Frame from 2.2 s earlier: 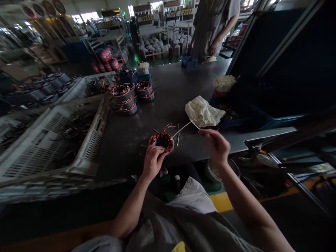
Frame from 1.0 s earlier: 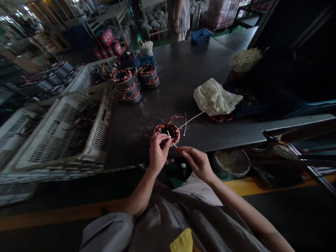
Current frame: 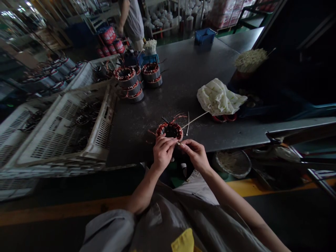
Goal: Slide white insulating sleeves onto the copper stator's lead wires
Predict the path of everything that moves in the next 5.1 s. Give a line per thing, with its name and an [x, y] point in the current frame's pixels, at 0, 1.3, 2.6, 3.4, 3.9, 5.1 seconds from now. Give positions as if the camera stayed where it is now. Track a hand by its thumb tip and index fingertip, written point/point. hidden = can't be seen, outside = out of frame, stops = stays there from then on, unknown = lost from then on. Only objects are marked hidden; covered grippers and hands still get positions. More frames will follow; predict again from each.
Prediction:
white insulating sleeve: [195, 119] [195, 119] [195, 119] [195, 121] [190, 113] [186, 107]
white insulating sleeve: [178, 143] [178, 145] hidden [191, 154] [198, 142] [203, 132]
left hand: [175, 142]/[179, 142] [176, 143]/[177, 145] [175, 143]/[176, 144] [165, 145]/[168, 143] [161, 142]/[165, 141] [168, 141]/[169, 141]
right hand: [180, 146]/[180, 146] [224, 149]/[223, 157] [178, 136]/[180, 147] [172, 145]/[167, 142] [174, 142]/[172, 140] [177, 138]/[173, 134]

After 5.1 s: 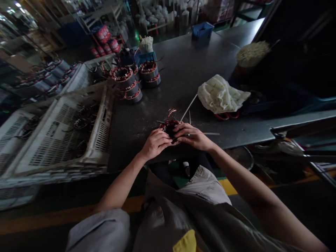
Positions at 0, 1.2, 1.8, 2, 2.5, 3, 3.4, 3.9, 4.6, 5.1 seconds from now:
white insulating sleeve: [189, 107] [177, 104] stops
white insulating sleeve: [208, 134] [197, 117] stops
white insulating sleeve: [190, 118] [225, 146] [212, 139] [202, 149] [195, 147] [196, 148] [196, 148] [195, 148] [180, 146] [179, 143]
left hand: [171, 144]/[172, 144] [175, 140]/[176, 140] [175, 141]/[177, 141] [175, 141]/[176, 142] [175, 140]/[176, 141] [176, 140]/[177, 140] [176, 140]/[176, 140] [176, 139]/[176, 141] [177, 137]/[179, 137] [174, 138]/[179, 136]
right hand: [181, 140]/[176, 136] [222, 152]/[218, 149] [214, 159]/[209, 159] [207, 170]/[203, 171] [196, 162]/[189, 159] [200, 164]/[197, 164] [198, 162]/[195, 162] [198, 164]/[195, 165] [184, 144]/[184, 144] [181, 145]/[181, 143]

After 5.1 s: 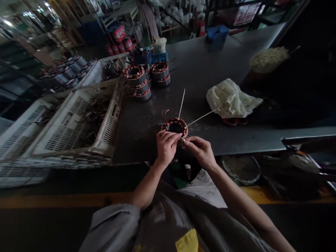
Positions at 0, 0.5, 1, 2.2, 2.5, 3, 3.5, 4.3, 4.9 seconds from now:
white insulating sleeve: [183, 139] [184, 141] [184, 141] [173, 142] [182, 148] hidden hidden hidden hidden
left hand: [179, 137]/[183, 135] [180, 139]/[184, 136] [183, 139]/[185, 138] [178, 143]/[181, 142] [178, 144]/[178, 144] [175, 140]/[177, 141] [178, 133]/[176, 133] [175, 133]/[175, 135] [173, 133]/[174, 135]
right hand: [185, 143]/[184, 142] [184, 142]/[185, 141] [187, 143]/[184, 144] [172, 144]/[177, 152] [189, 148]/[185, 147] [194, 149]/[187, 138] [285, 117]/[279, 114] [250, 107]/[251, 108] unknown

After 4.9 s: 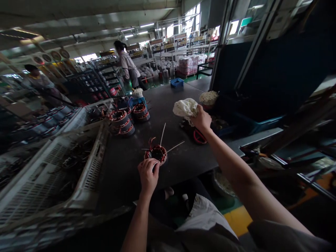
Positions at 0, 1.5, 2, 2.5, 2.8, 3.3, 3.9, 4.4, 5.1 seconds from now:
copper-wound stator: [156, 155] [154, 163] [155, 161] [155, 160] [155, 159] [155, 159] [155, 160] [158, 155] [159, 156]
white insulating sleeve: hidden hidden hidden hidden hidden hidden hidden [150, 167] [150, 157]
red-handled scissors: [197, 136] hidden [201, 139] [209, 146] [217, 152] [210, 157] [206, 159] [211, 154] [212, 156]
left hand: [158, 163]/[159, 164] [156, 169]/[157, 169] [157, 168]/[158, 169] [156, 166]/[158, 167] [156, 166]/[158, 167] [156, 166]/[158, 167] [155, 167]/[158, 167] [159, 164]/[159, 163] [160, 163]/[159, 165]

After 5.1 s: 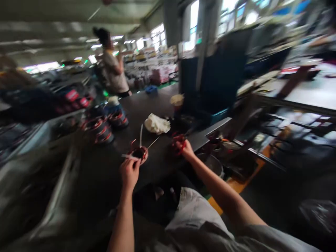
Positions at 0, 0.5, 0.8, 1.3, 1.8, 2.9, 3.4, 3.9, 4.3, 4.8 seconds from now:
white insulating sleeve: [130, 157] [130, 158] [130, 161] [130, 164] [132, 164] [132, 164] [136, 168] [137, 167] [134, 166] [123, 142]
red-handled scissors: [179, 143] [180, 152] [167, 154] [158, 157] [162, 155] [157, 156] [160, 162] [157, 161] [154, 161] [176, 146]
left hand: [139, 160]/[139, 163] [138, 163]/[137, 166] [138, 162]/[137, 165] [137, 161]/[137, 164] [137, 161]/[137, 165] [137, 162]/[137, 165] [134, 165]/[132, 161] [133, 165]/[132, 163] [133, 166]/[132, 163] [139, 167]/[135, 158]
right hand: [176, 142]/[175, 139] [172, 154]/[175, 148] [162, 161]/[167, 151] [153, 163]/[159, 155] [158, 157]/[165, 153] [153, 157]/[160, 153] [156, 168]/[162, 159] [155, 167]/[161, 159] [155, 166]/[158, 157] [172, 149]/[176, 146]

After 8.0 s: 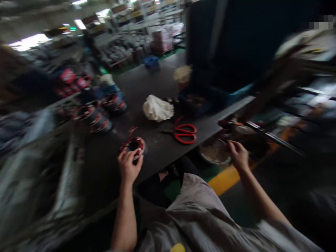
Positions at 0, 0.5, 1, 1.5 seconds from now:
copper-wound stator: [133, 147] [130, 155] stops
left hand: [141, 156]/[139, 152] [121, 168]/[123, 164] [128, 162]/[131, 163] [129, 162]/[130, 164]
right hand: [229, 141]/[225, 142] [159, 153]/[154, 152] [138, 157]/[137, 157] [138, 155]/[138, 156]

